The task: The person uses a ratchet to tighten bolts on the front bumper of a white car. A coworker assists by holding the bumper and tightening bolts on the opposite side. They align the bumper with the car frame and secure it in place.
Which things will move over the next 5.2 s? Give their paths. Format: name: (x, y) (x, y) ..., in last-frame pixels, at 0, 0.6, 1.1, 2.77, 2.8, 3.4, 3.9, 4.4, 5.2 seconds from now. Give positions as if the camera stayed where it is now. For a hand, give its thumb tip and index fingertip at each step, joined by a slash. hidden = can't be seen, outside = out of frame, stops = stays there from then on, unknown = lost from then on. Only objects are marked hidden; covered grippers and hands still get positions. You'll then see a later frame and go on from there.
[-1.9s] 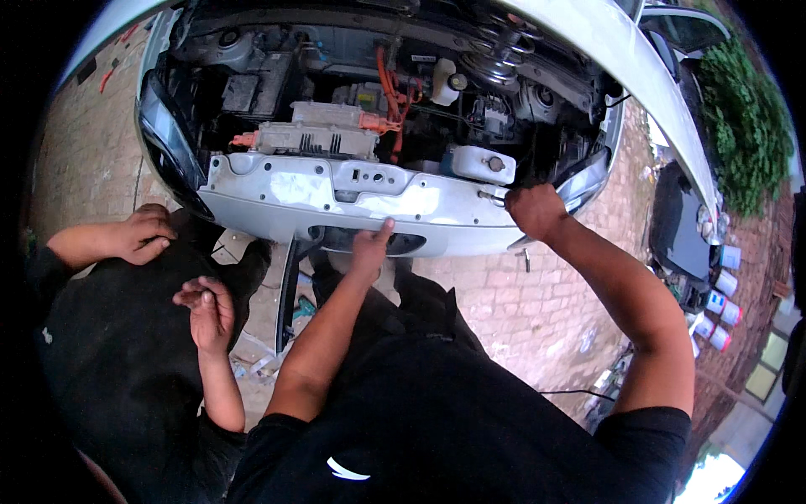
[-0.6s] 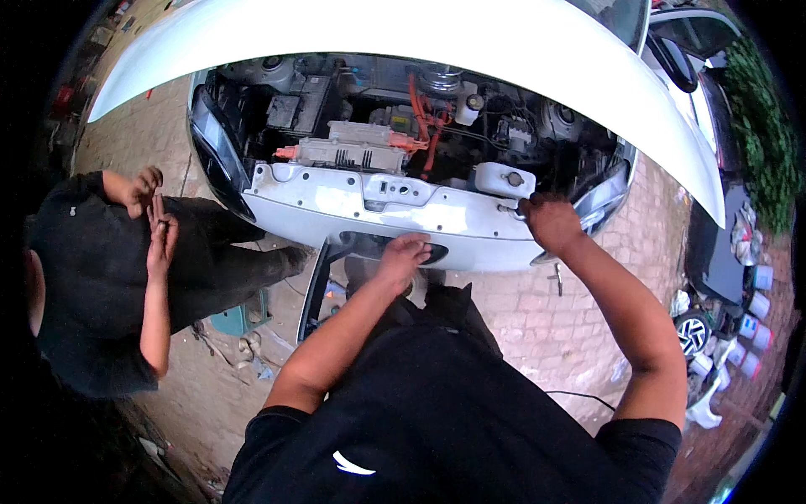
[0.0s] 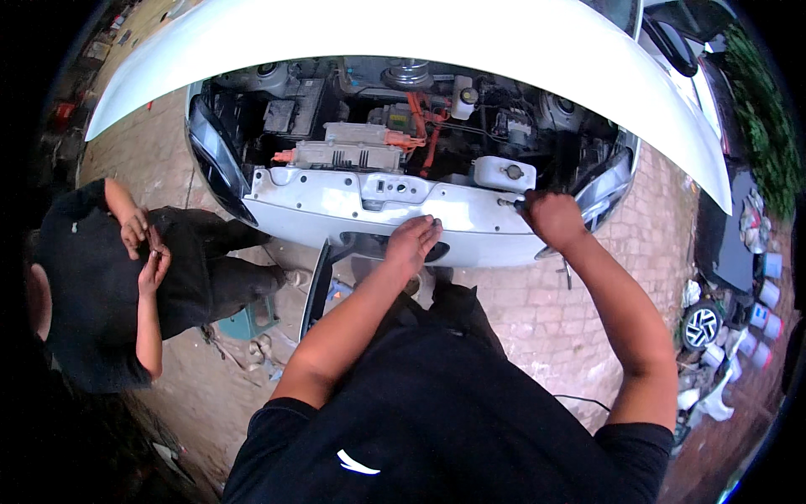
ratchet wrench with teal handle: (520, 205) (522, 201) (490, 206) (467, 185) stops
left hand: (429, 220)/(431, 218) (438, 201)/(440, 201) (433, 199)/(438, 199) (427, 244)/(430, 225) stops
right hand: (525, 203)/(539, 201) (524, 202)/(535, 196) (505, 213)/(511, 210) (466, 181)/(487, 181) (465, 182)/(485, 181) (461, 190)/(477, 179) (459, 188)/(479, 183) (465, 189)/(484, 183) (465, 187)/(479, 178)

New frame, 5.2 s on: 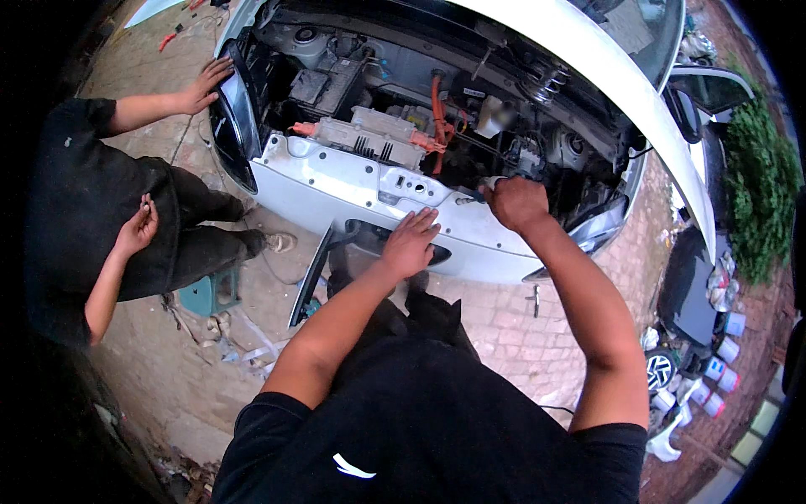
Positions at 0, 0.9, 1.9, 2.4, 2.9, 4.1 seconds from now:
ratchet wrench with teal handle: (482, 199) (477, 199) (478, 194) (475, 196) (475, 196) (465, 194)
left hand: (430, 247)/(438, 227) (325, 305)/(324, 288) (373, 320)/(370, 311) (377, 317)/(377, 308) (379, 311)/(379, 301) (464, 225)/(461, 192)
right hand: (484, 200)/(496, 195) (480, 195)/(478, 192) (489, 192)/(493, 186) (482, 191)/(488, 187) (477, 193)/(492, 190) (477, 201)/(478, 201)

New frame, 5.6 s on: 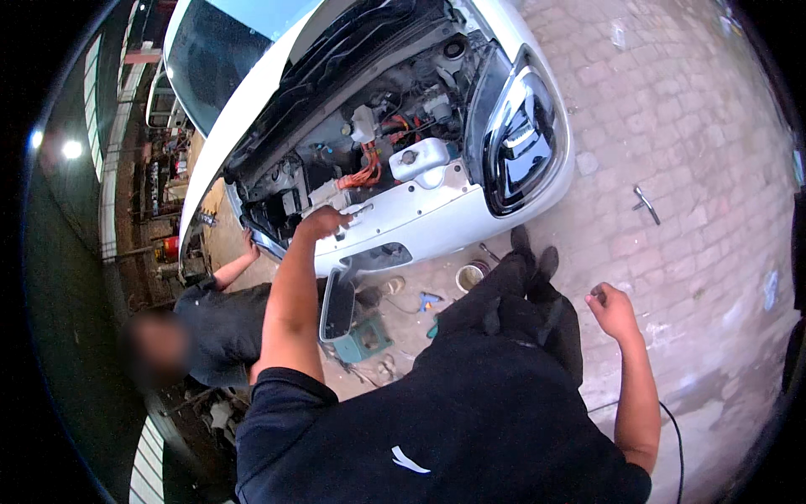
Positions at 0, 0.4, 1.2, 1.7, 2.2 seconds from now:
ratchet wrench with teal handle: (345, 215) (336, 220) (390, 209) (387, 209) (393, 206)
left hand: (352, 219)/(343, 228) (339, 220)/(332, 222) (388, 212)/(382, 222) (384, 211)/(378, 220) (392, 209)/(385, 211)
right hand: (590, 298)/(597, 295) (572, 229)/(580, 227) (477, 212)/(486, 208) (462, 205)/(471, 203) (399, 198)/(398, 222)

